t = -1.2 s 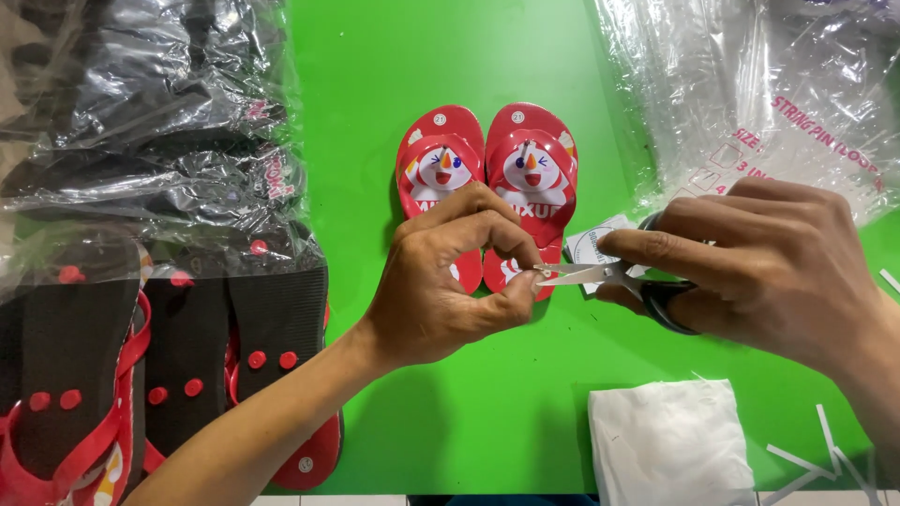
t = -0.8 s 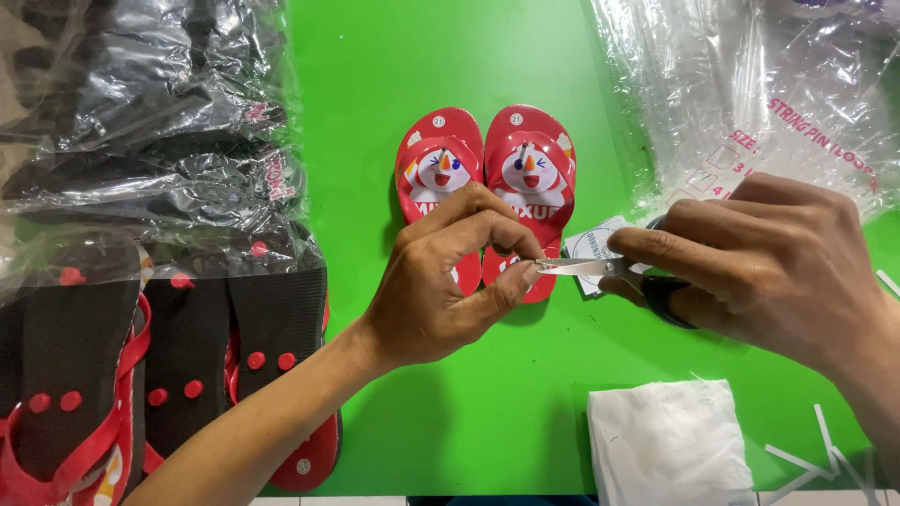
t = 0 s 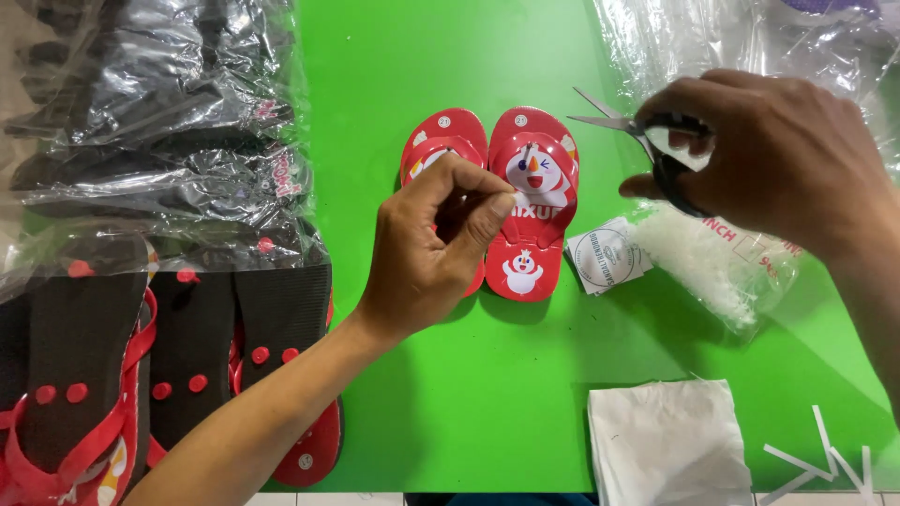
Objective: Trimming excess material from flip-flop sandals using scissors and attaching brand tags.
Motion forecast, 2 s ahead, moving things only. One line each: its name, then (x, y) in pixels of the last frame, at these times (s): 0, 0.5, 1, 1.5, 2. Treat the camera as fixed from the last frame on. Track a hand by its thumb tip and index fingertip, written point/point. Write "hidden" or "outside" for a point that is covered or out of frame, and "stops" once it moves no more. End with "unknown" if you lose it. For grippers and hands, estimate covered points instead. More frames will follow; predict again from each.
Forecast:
black-handled scissors: (641, 129) (579, 70) (555, 81) stops
thin clear plastic string pin: (516, 193) (426, 128) (460, 152) (480, 159) (508, 168)
left hand: (506, 198)/(498, 204) (419, 134)/(421, 142) (448, 161)/(453, 158) (462, 163)/(467, 163) (458, 195)/(457, 179)
right hand: (627, 197)/(641, 122) (608, 102)/(599, 44) (442, 212)/(448, 204) (500, 184)/(499, 175) (564, 172)/(581, 171)

